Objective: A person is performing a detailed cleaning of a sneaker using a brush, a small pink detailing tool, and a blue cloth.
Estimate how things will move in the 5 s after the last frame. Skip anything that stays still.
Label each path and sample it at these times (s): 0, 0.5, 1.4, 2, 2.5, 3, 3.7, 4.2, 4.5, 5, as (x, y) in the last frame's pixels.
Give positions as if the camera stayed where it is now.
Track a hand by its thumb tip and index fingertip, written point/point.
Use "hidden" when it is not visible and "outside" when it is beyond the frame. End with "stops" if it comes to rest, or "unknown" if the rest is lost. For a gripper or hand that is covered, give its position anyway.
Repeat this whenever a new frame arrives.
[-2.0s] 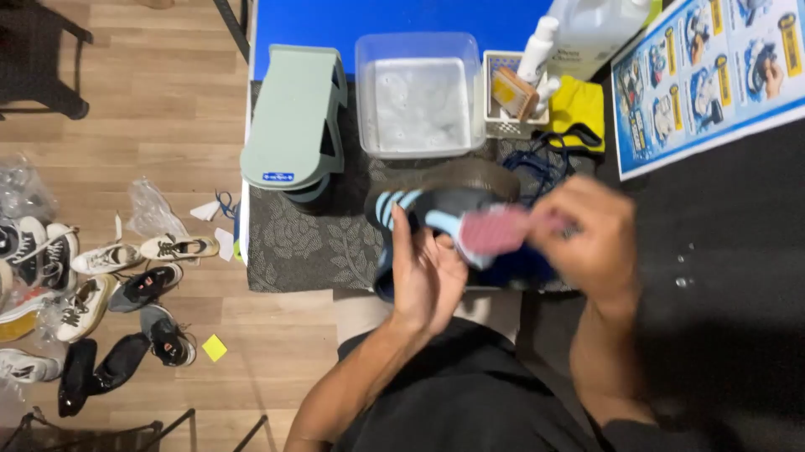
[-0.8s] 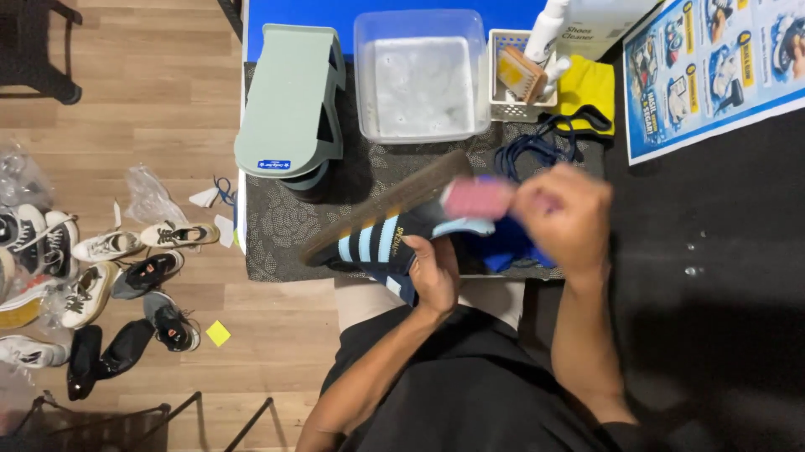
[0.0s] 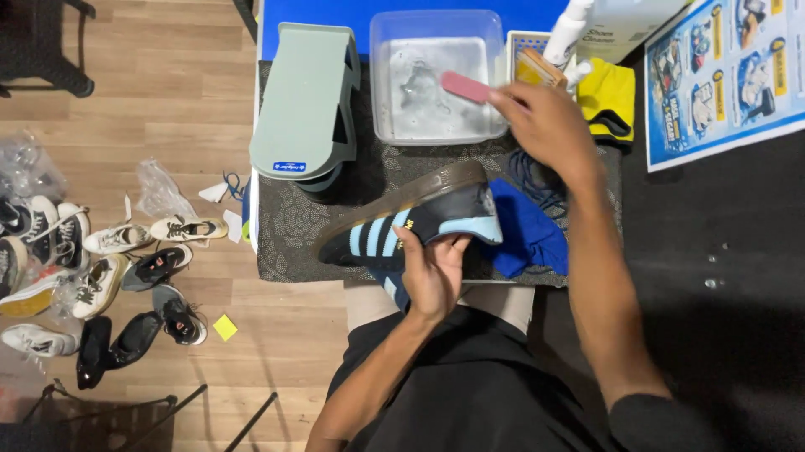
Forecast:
black sneaker with light blue stripes: (409, 223) (399, 249) (391, 249) (387, 249) (392, 244) (410, 233) (419, 190) (409, 194) (416, 199) (397, 226)
pink scrub brush: (478, 92) (499, 224) (493, 236) (495, 240) (512, 248) (518, 217) (478, 224) (460, 232) (483, 206) (488, 226)
left hand: (396, 230)/(451, 198) (472, 232)/(477, 206) (446, 256)/(439, 229) (426, 257)/(442, 232) (395, 268)/(431, 241) (366, 243)/(430, 231) (344, 185)/(389, 170) (338, 193)/(382, 173) (344, 201)/(392, 177) (374, 229)/(442, 215)
right hand: (495, 101)/(489, 101) (510, 213)/(524, 235) (499, 223)/(520, 244) (511, 226)/(524, 243) (521, 228)/(529, 245) (531, 196)/(538, 225) (503, 200)/(507, 234) (482, 212)/(477, 240) (513, 186)/(505, 223) (521, 191)/(505, 229)

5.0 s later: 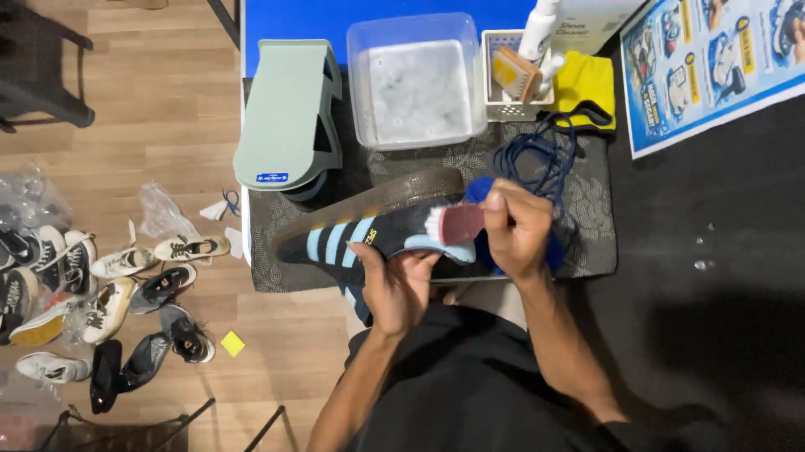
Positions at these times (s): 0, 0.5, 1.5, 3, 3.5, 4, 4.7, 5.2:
black sneaker with light blue stripes: (375, 229) (365, 242) (379, 227) (376, 262) (369, 258) (376, 252) (401, 230) (406, 187)
pink scrub brush: (465, 222) (483, 129) (425, 81) (481, 209) (462, 232) (459, 230) (492, 229) (472, 188)
left hand: (352, 233)/(418, 214) (386, 239)/(423, 210) (380, 227)/(429, 220) (455, 233)/(445, 198) (423, 237)/(415, 211) (442, 232)/(444, 208) (354, 216)/(432, 210) (338, 174)/(396, 175)
right hand: (492, 185)/(484, 225) (503, 112)/(512, 144) (439, 86)/(438, 82) (488, 231)/(491, 217) (482, 241)/(478, 239) (469, 248)/(468, 241) (508, 251)/(502, 236) (474, 220)/(474, 213)

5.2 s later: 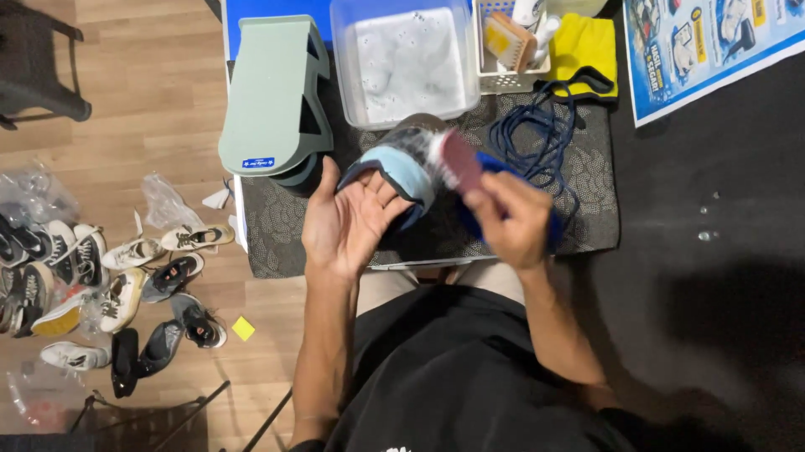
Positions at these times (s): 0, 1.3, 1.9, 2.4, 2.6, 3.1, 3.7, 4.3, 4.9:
black sneaker with light blue stripes: (396, 169) (390, 173) (383, 191) (353, 214) (353, 209) (357, 215) (365, 237) stops
pink scrub brush: (463, 168) (447, 190) (469, 177) (443, 219) (443, 91) stops
blue cloth: (509, 195) (509, 195) (509, 195) (509, 195) (509, 195) (509, 195) (480, 218) (426, 236) (502, 237)
left hand: (327, 159)/(385, 157) (315, 174)/(369, 164) (326, 193)/(392, 173) (319, 204)/(395, 197) (320, 207)/(390, 188) (343, 221)/(393, 193) (403, 231)/(426, 220) (388, 229)/(430, 236) (349, 238)/(417, 219)
right hand: (466, 202)/(466, 194) (446, 205)/(443, 204) (490, 202)/(474, 189) (456, 208)/(457, 202) (456, 124)/(459, 116) (486, 153)/(501, 150) (497, 228)/(474, 193) (447, 266)/(429, 227) (536, 264)/(515, 227)

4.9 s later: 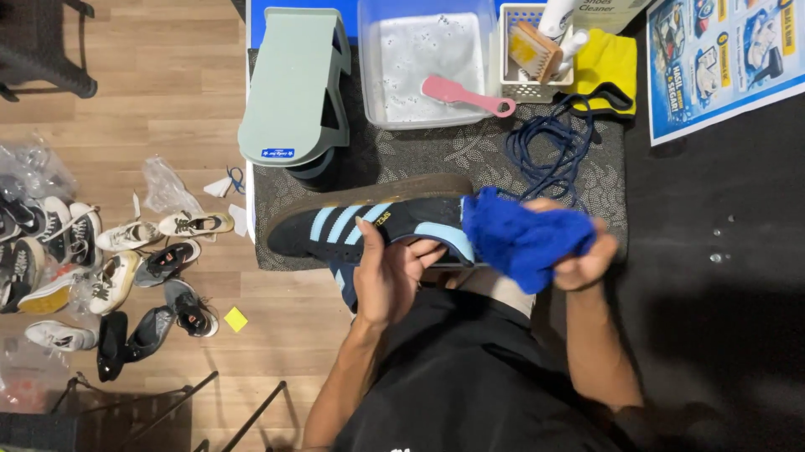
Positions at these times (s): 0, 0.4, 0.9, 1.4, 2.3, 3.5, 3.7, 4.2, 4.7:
black sneaker with light blue stripes: (375, 226) (372, 225) (379, 230) (392, 210) (399, 181) (407, 222) (404, 223) (410, 206) (409, 197)
blue cloth: (526, 239) (445, 235) (470, 247) (529, 195) (507, 212) (561, 220) (571, 220) (594, 229) (470, 208)
left hand: (363, 230)/(431, 217) (367, 218)/(434, 207) (377, 212)/(437, 220) (351, 193)/(398, 201) (338, 184)/(376, 169) (477, 225)/(459, 218) (448, 250)/(440, 246) (451, 220)/(453, 210) (448, 200)/(444, 197)
right hand: (552, 269)/(532, 230) (449, 300)/(425, 230) (454, 265)/(456, 233) (518, 258)/(475, 188) (520, 218)/(537, 195) (598, 209)/(606, 196) (620, 203)/(619, 192) (625, 198)/(623, 193) (455, 225)/(453, 216)

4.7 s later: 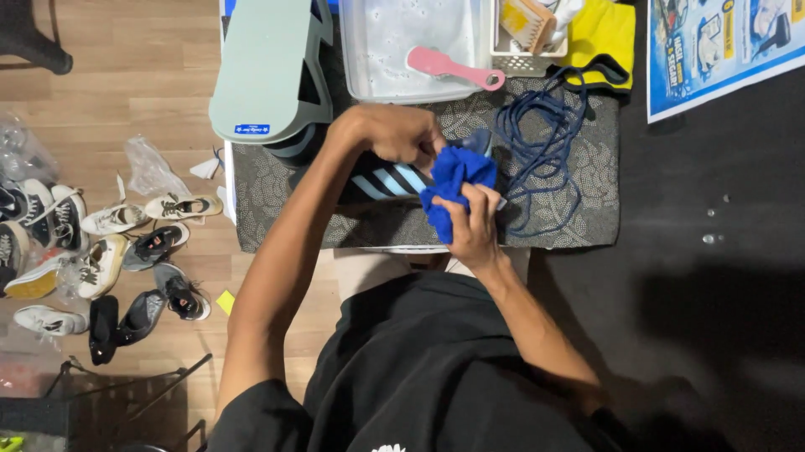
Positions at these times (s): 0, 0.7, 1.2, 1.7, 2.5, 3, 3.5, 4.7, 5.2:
black sneaker with light blue stripes: (392, 178) (395, 180) (388, 201) (392, 205) (400, 207) (398, 206) (394, 203) (417, 191) (405, 198)
blue cloth: (457, 188) (526, 182) (485, 177) (496, 173) stops
left hand: (433, 180)/(430, 177) (445, 193)/(446, 190) (440, 229)/(434, 222) (464, 231)/(466, 198) (433, 260)/(418, 238) (396, 215)/(393, 208) (431, 248)/(424, 211) (351, 213)/(402, 198) (365, 217)/(395, 207)
right hand: (442, 207)/(440, 197) (541, 177)/(551, 162) (505, 154)/(493, 156) (507, 137)/(511, 131) (439, 215)/(439, 201) (421, 222)/(421, 203) (410, 176)/(400, 167) (397, 287)/(384, 229) (437, 184)/(426, 144)

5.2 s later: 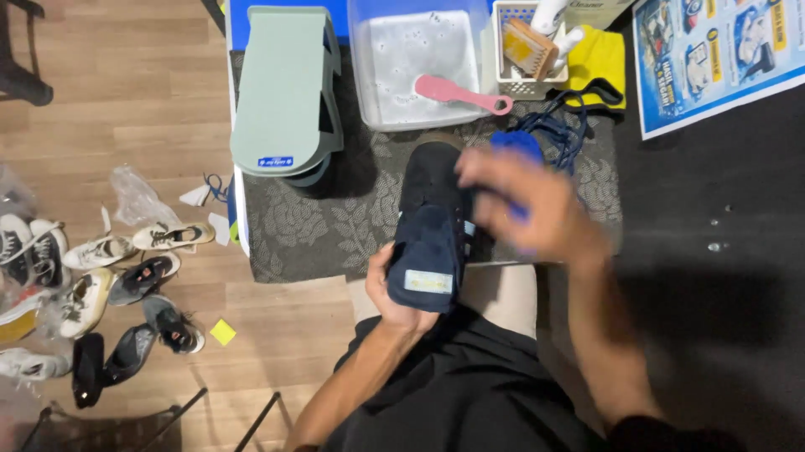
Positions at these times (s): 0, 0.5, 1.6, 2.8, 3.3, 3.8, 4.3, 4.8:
black sneaker with light blue stripes: (430, 226) (425, 200) (427, 196) (451, 201) (447, 203) (443, 204) (433, 203) (436, 210)
pink scrub brush: (462, 94) (435, 82) (519, 79) (435, 288) (452, 254) (482, 218) (482, 223) (457, 90)
left hand: (391, 247)/(421, 235) (390, 216)/(412, 201) (368, 215)/(417, 187) (354, 243)/(419, 253) (346, 230)/(426, 210) (353, 234)/(429, 194) (344, 227)/(416, 193) (351, 242)/(418, 207)
right hand: (472, 213)/(460, 175) (460, 89)/(447, 84) (533, 111)/(521, 73) (448, 283)/(453, 290) (463, 270)/(463, 272) (467, 256)/(491, 202) (471, 252)/(481, 219) (462, 94)/(473, 88)

